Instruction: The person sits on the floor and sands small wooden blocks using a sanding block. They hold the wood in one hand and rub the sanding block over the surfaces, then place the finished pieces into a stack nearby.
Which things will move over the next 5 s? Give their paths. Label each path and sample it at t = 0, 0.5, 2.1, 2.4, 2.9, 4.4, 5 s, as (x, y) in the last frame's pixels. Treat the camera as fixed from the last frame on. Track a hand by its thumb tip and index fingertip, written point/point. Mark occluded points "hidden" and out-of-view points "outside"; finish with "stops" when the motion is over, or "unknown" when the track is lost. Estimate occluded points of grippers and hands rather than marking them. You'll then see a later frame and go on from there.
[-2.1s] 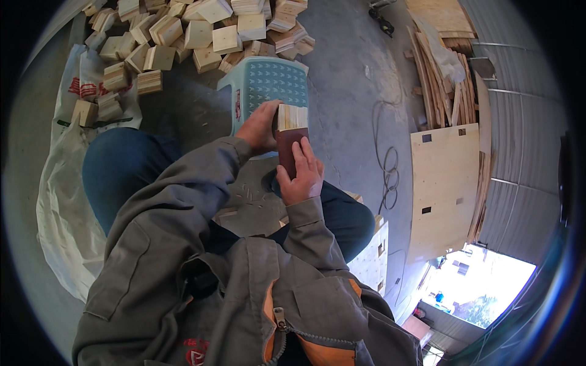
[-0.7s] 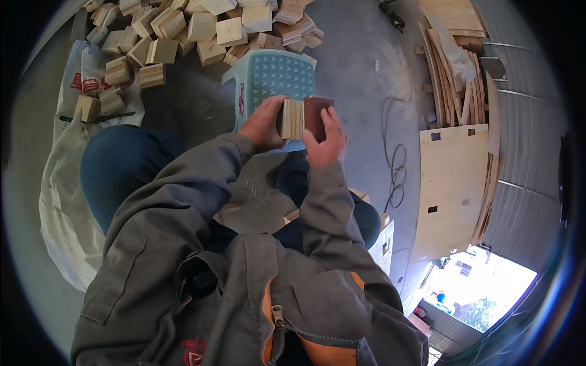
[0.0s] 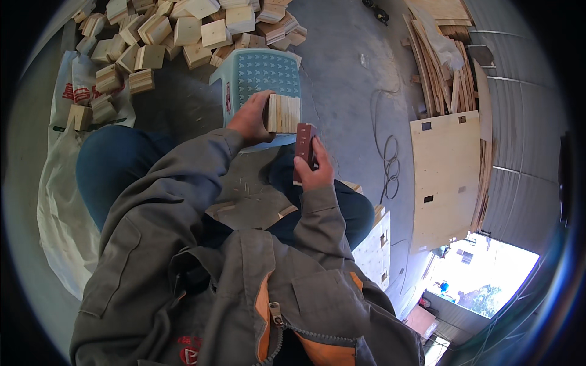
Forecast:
reddish-brown sanding block: (304, 151) (305, 158) (303, 86) (305, 106) (293, 137) (294, 75) (285, 146)
right hand: (296, 160)/(313, 138) (299, 165)/(312, 151) (292, 101)/(303, 81) (291, 123)/(305, 101) (279, 154)/(291, 131) (282, 87)/(292, 67) (273, 164)/(281, 139)

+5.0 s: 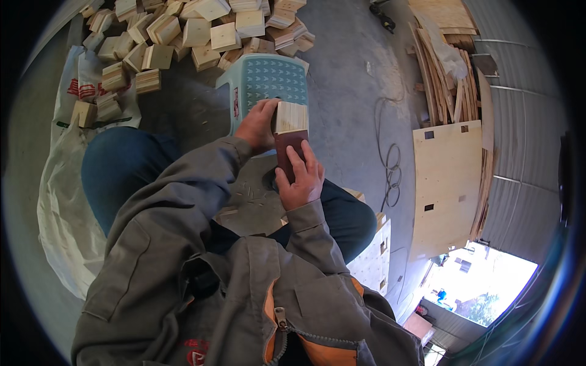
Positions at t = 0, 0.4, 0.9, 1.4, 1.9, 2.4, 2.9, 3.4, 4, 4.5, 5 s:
reddish-brown sanding block: (292, 154) (296, 84) (293, 146) (303, 120) (312, 105) (313, 144) (316, 93) (303, 152) (311, 88) (300, 152) (306, 95)
right hand: (279, 172)/(289, 147) (286, 99)/(295, 78) (280, 162)/(291, 138) (291, 135)/(302, 112) (301, 121)/(314, 100) (297, 156)/(313, 136) (304, 105)/(316, 86) (288, 168)/(302, 146) (299, 99)/(311, 80) (285, 168)/(298, 144) (295, 109)/(306, 88)

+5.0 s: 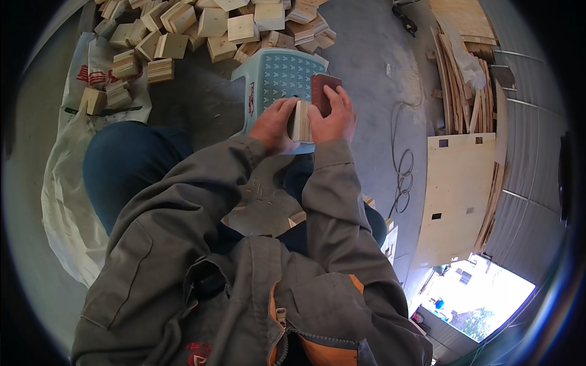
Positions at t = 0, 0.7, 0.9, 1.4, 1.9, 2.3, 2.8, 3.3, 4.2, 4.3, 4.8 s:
reddish-brown sanding block: (325, 95) (309, 156) (312, 152) (328, 90) (330, 157) (331, 152) (331, 150) (318, 152) (310, 159) (310, 161) (329, 91)
left hand: (297, 140)/(299, 101) (300, 137)/(300, 100) (298, 137)/(300, 100) (297, 140)/(299, 101) (298, 143)/(298, 98) (291, 130)/(302, 96) (286, 149)/(297, 103) (291, 140)/(293, 93) stops
right hand: (313, 109)/(326, 87) (295, 173)/(308, 148) (297, 169)/(310, 145) (318, 101)/(331, 82) (324, 159)/(339, 148) (324, 158)/(339, 148) (323, 156)/(341, 145) (299, 165)/(319, 145) (293, 174)/(308, 151) (293, 176)/(308, 154) (313, 105)/(327, 84)

